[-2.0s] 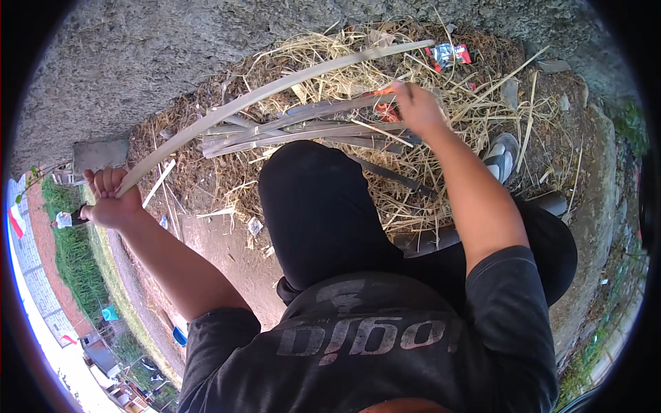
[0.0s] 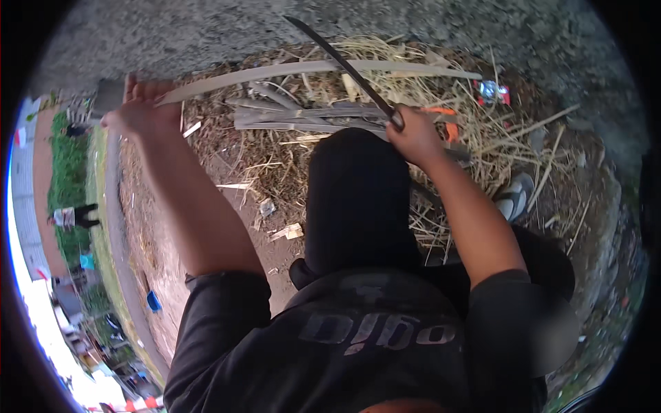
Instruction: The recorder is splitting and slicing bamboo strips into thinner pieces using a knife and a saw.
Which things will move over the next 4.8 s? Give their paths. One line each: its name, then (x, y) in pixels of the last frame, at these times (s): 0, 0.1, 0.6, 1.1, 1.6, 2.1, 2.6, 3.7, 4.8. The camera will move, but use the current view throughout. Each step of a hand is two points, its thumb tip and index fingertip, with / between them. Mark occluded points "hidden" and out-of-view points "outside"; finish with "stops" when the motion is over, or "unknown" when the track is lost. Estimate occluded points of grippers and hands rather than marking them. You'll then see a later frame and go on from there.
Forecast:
machete with wooden handle: (349, 70) (389, 74) (354, 85) (420, 83) (421, 86) (395, 89) (427, 60) (394, 43) (366, 69)
long shaved bamboo strip: (315, 66) (325, 68) (348, 71) (345, 86) (348, 91) (348, 90) (357, 73) (330, 108) (324, 70)
left hand: (103, 123)/(136, 73) (105, 122)/(138, 73) (133, 116)/(150, 91) (154, 135)/(170, 111) (157, 136)/(174, 114) (157, 140)/(174, 118) (102, 103)/(134, 82) (118, 196)/(118, 191) (115, 127)/(116, 122)
right hand: (399, 125)/(406, 119) (410, 124)/(416, 120) (393, 131)/(398, 125) (429, 126)/(433, 125) (426, 125)/(428, 121) (414, 133)/(417, 129) (421, 93)/(432, 105) (414, 90)/(413, 104) (412, 105)/(411, 117)

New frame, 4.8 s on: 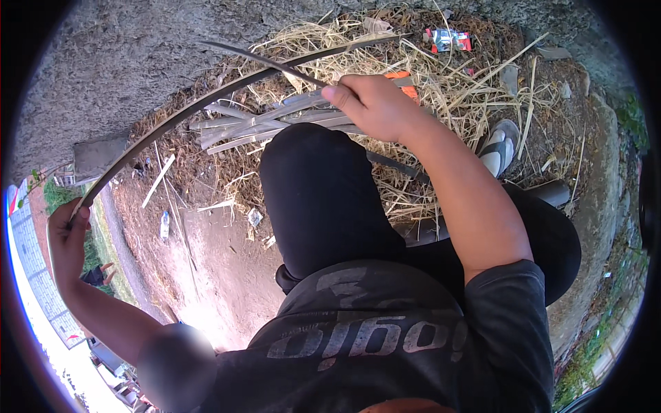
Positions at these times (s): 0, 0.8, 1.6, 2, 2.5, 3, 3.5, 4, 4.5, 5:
machete with wooden handle: (278, 66) (350, 64) (385, 53) (392, 27) outside hidden (560, 4) (569, 17) (574, 17) (572, 12)
long shaved bamboo strip: (220, 93) (228, 98) (252, 101) (250, 107) (231, 134) (236, 111) (295, 83) (287, 103) (287, 93) hidden
bunch of gray bamboo slats: (302, 113) (302, 113) (302, 113) (302, 113) (302, 113) (302, 113) (302, 113) (302, 113) (290, 122) (299, 117)
left hand: (84, 205)/(84, 198) (87, 210)/(86, 203) (123, 206)/(117, 221) (131, 205)/(130, 215) (149, 207)/(145, 220) (131, 183)/(129, 184) (236, 145)/(226, 132) (291, 103)/(291, 93) (277, 104)/(281, 93) (307, 131)/(302, 103)
right hand: (335, 86)/(346, 96) (361, 75)/(376, 94) (390, 74)/(399, 88) (348, 89)/(359, 94) (433, 21)/(431, 43) (575, 17)/(565, 36) (578, 41)/(567, 56) (585, 50)/(574, 64) (591, 54)/(579, 67) (589, 48)/(577, 62)

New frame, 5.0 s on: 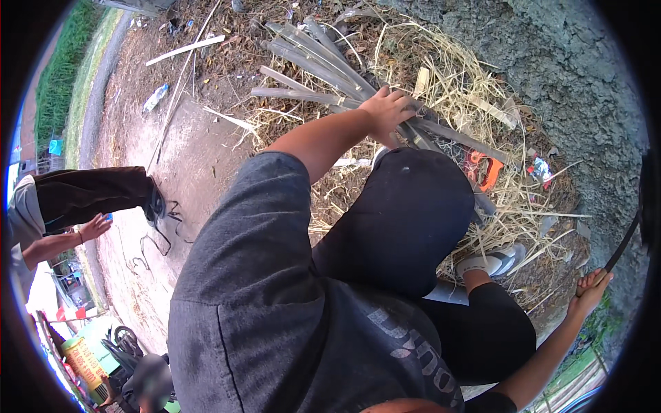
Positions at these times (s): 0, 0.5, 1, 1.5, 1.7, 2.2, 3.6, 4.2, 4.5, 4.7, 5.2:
machete with wooden handle: (622, 248) (625, 241) (626, 238) (621, 237) (622, 243) (625, 265) (585, 206) (633, 266) hidden hidden (619, 256)
long green-backed bamboo strip: hidden hidden hidden hidden hidden hidden (386, 372) (513, 388) (554, 358) (566, 336) (560, 274)
bunch of gray bamboo slats: (384, 108) (381, 110) (380, 101) (390, 109) (424, 125) stops
left hand: (396, 135)/(413, 109) (366, 139)/(410, 111) (369, 105)/(397, 93) (385, 114)/(407, 87) (520, 127)/(517, 110) (605, 274)/(603, 257) (567, 216)/(561, 199) (595, 289)/(601, 246) (597, 358)/(623, 292) unknown
right hand: (610, 271)/(598, 269) (610, 269)/(598, 267) (610, 268)/(598, 267) (603, 264)/(605, 257) (596, 235)/(596, 219) (586, 269)/(596, 257) (389, 373)/(386, 371) (506, 391)/(507, 386) (544, 372)/(545, 367) (556, 356)/(559, 348) (558, 294)/(570, 274)

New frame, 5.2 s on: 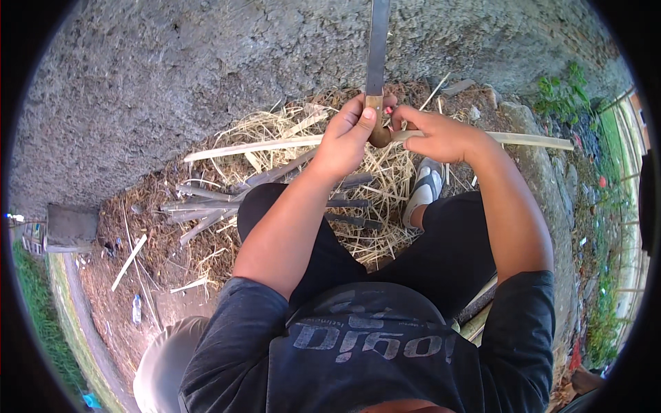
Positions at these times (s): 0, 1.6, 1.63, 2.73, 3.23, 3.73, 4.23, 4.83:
machete with wooden handle: (377, 64) (445, 59) (445, 61) (303, 140) (343, 120) (352, 122) (368, 126) (363, 132)
long green-backed bamboo strip: (393, 136) (300, 139) (301, 139) (273, 156) (271, 156) (260, 169) (250, 169) (252, 166)
left hand: (374, 101)/(386, 94) (294, 144)/(272, 149) (296, 144)/(273, 151) (275, 153)/(258, 167) (277, 151)/(259, 166) (229, 187)/(216, 199) (214, 186)/(199, 202) (214, 182)/(200, 197)
right hand: (411, 143)/(403, 124) (448, 97)/(461, 108) (449, 99)/(464, 112) (337, 159)/(344, 165) (356, 141)/(367, 158) (361, 141)/(370, 158) (370, 141)/(377, 163) (362, 144)/(369, 158)

